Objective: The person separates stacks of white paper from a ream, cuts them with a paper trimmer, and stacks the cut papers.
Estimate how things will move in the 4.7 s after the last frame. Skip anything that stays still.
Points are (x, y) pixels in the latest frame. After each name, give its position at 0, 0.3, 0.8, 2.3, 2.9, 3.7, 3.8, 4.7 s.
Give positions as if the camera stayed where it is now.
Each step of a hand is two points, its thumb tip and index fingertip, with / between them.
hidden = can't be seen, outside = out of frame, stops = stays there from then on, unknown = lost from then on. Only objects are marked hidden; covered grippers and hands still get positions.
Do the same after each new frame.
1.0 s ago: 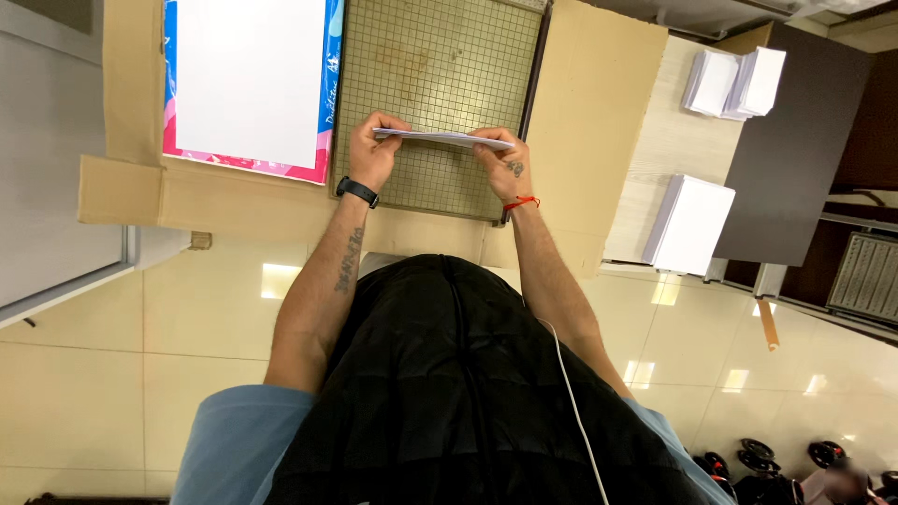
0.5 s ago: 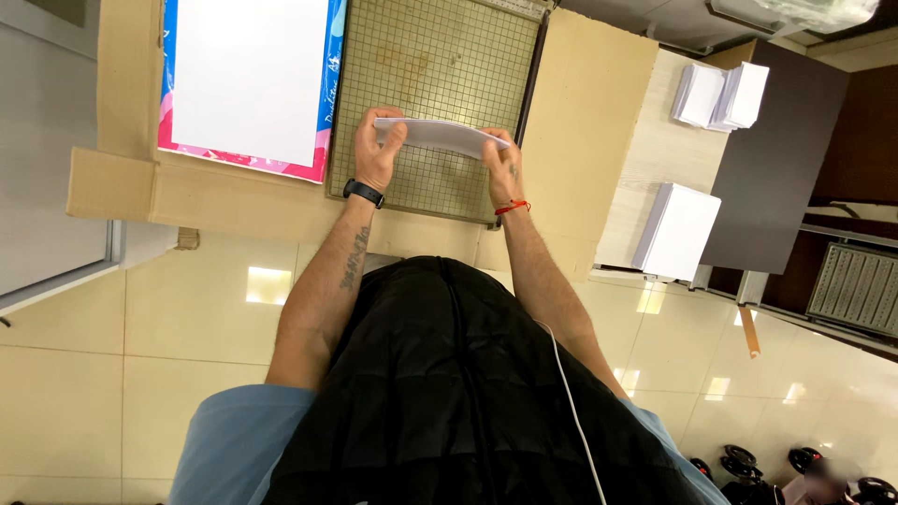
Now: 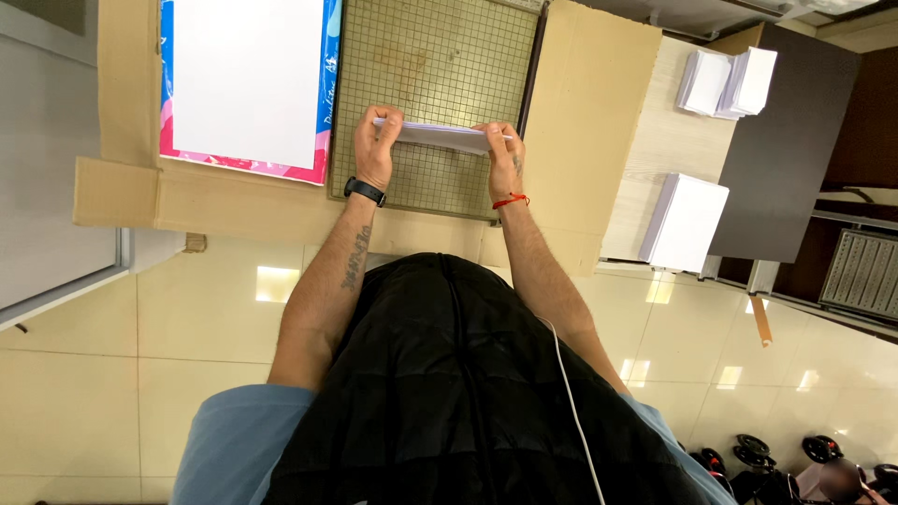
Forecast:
stack of cut white paper: (441, 136) (440, 134) (437, 134) (691, 235) (691, 224) (680, 226) (683, 228) (681, 233)
left hand: (394, 110)/(399, 120) (393, 110)/(398, 115) (390, 129)/(399, 125) (668, 196)/(659, 181) (654, 186)/(656, 168) (647, 180)/(663, 162) (650, 181)/(664, 161) (570, 284)/(568, 274)
right hand: (493, 120)/(479, 131) (486, 122)/(476, 127) (467, 144)/(464, 133) (652, 262)/(645, 264) (657, 255)/(648, 264) (661, 250)/(645, 255) (665, 251)/(648, 257) (588, 265)/(568, 258)

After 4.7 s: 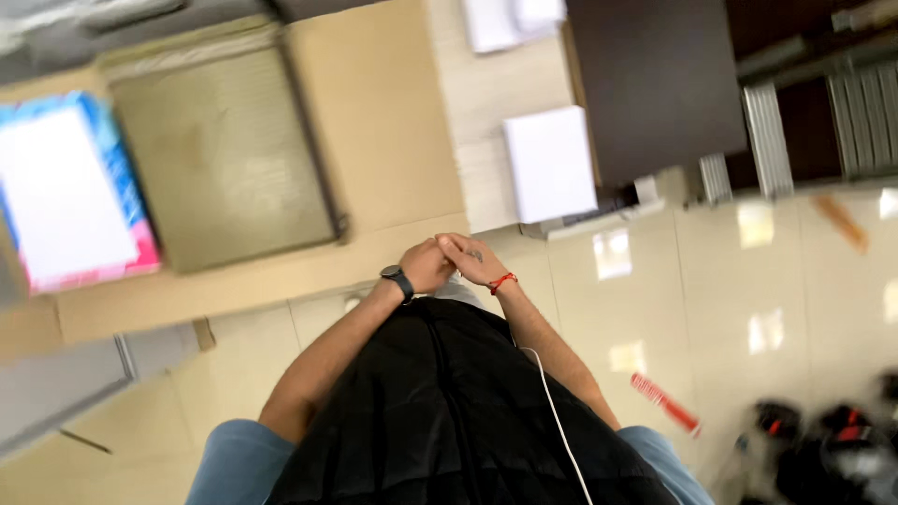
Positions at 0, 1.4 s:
left hand: (458, 261)/(460, 252) (116, 297)/(101, 287)
right hand: (439, 237)/(432, 237) (152, 265)/(151, 264)

